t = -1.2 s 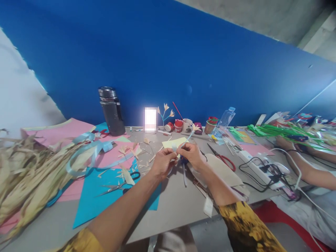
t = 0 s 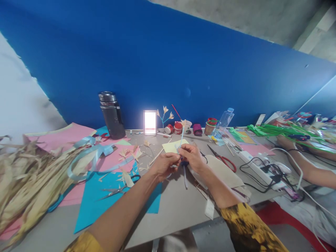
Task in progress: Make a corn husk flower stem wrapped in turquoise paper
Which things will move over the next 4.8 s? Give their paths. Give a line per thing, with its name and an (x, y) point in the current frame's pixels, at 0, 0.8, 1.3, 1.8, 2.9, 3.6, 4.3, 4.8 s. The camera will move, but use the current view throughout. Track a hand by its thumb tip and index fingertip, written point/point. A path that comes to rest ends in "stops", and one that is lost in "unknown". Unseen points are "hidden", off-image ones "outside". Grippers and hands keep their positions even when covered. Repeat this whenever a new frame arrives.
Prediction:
corn husk flower on a wire stem wrapped in turquoise: (182, 142) (178, 144) (183, 142) (179, 142) (173, 146) (176, 144) (182, 146) (181, 144)
right hand: (178, 150)/(181, 154) (175, 153)/(179, 157) (179, 151)/(180, 154) (177, 153)/(173, 149) (178, 152)/(177, 157) unknown

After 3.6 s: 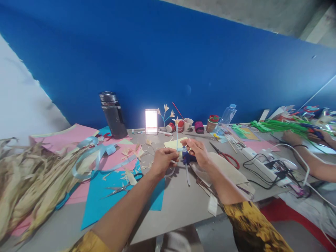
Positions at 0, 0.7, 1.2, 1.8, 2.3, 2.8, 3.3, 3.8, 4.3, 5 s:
corn husk flower on a wire stem wrapped in turquoise: (177, 142) (183, 143) (182, 142) (185, 142) (187, 144) stops
left hand: (181, 153)/(178, 155) (183, 156)/(180, 159) (182, 153)/(180, 158) (185, 158)/(180, 160) (185, 160)/(181, 162) (184, 156)/(180, 160) (186, 156)/(181, 160) (186, 156)/(181, 160) (187, 156)/(184, 159) (184, 153)/(180, 155)

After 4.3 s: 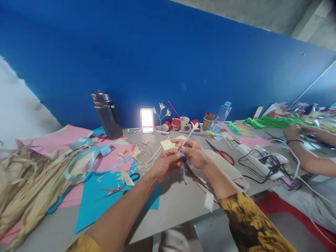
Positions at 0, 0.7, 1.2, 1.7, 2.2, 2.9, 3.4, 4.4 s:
corn husk flower on a wire stem wrapped in turquoise: (183, 144) (182, 143) (183, 142) (181, 141) (182, 140) (176, 142) (176, 144) (178, 143)
left hand: (183, 155)/(180, 157) (179, 152)/(175, 154) (180, 151)/(176, 154) (175, 150)/(173, 152) (180, 154)/(175, 156) (175, 154)/(172, 157) (175, 154)/(171, 155) (173, 150)/(172, 154)
right hand: (182, 149)/(179, 148) (180, 148)/(176, 146) (178, 147)/(176, 148) (176, 146)/(176, 149) (176, 146)/(176, 151) (173, 149)/(173, 150) (174, 148)/(177, 153) (177, 144)/(179, 150)

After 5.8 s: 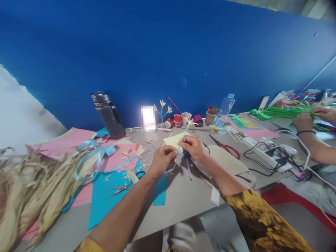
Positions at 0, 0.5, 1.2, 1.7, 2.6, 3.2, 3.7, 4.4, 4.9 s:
right hand: (178, 143)/(182, 148) (178, 145)/(181, 150) (178, 145)/(180, 150) (179, 146)/(178, 149) (178, 146)/(180, 148) (177, 147)/(180, 149) (179, 146)/(174, 145) (178, 145)/(179, 148) (177, 146)/(177, 149)

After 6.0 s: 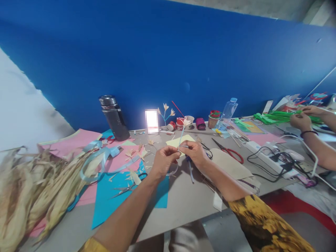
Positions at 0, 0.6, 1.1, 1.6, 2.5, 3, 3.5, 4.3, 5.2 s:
corn husk flower on a wire stem wrapped in turquoise: (180, 143) (174, 140) (166, 139) (164, 138) (168, 134) stops
blue hot glue gun: (188, 159) (188, 159) (189, 151) (190, 152) (200, 130) (189, 141) (188, 140) (186, 145) (185, 146)
left hand: (181, 154)/(178, 153) (174, 149)/(172, 150) (169, 145)/(166, 146) (168, 145)/(165, 145) (172, 139)/(168, 141) (172, 139)/(169, 141) (172, 140)/(169, 142) (175, 140)/(172, 142) (172, 139)/(169, 141)
right hand: (179, 148)/(180, 152) (186, 140)/(183, 139) (195, 158)/(193, 153) (196, 158)/(194, 152) (202, 140)/(195, 139) (194, 148)/(185, 147) (194, 147)/(185, 148) (190, 150)/(184, 152) (186, 153)/(184, 156)

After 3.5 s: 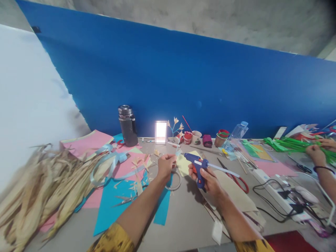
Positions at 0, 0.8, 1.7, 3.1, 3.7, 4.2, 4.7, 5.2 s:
corn husk flower on a wire stem wrapped in turquoise: (177, 150) (179, 150) (177, 150) (187, 158) (190, 160) (194, 162) stops
blue hot glue gun: (197, 165) (194, 167) (192, 167) (193, 177) stops
left hand: (179, 156)/(176, 157) (182, 157)/(178, 158) (180, 155)/(176, 156) (188, 169)/(183, 171) (189, 172)/(184, 174) (191, 176)/(189, 177) (190, 174)/(188, 177) (193, 173)/(190, 176)
right hand: (201, 170)/(192, 168) (196, 171)/(189, 171) (192, 173)/(189, 174) (185, 165)/(185, 166) (187, 167)/(187, 170) (192, 166)/(192, 168) stops

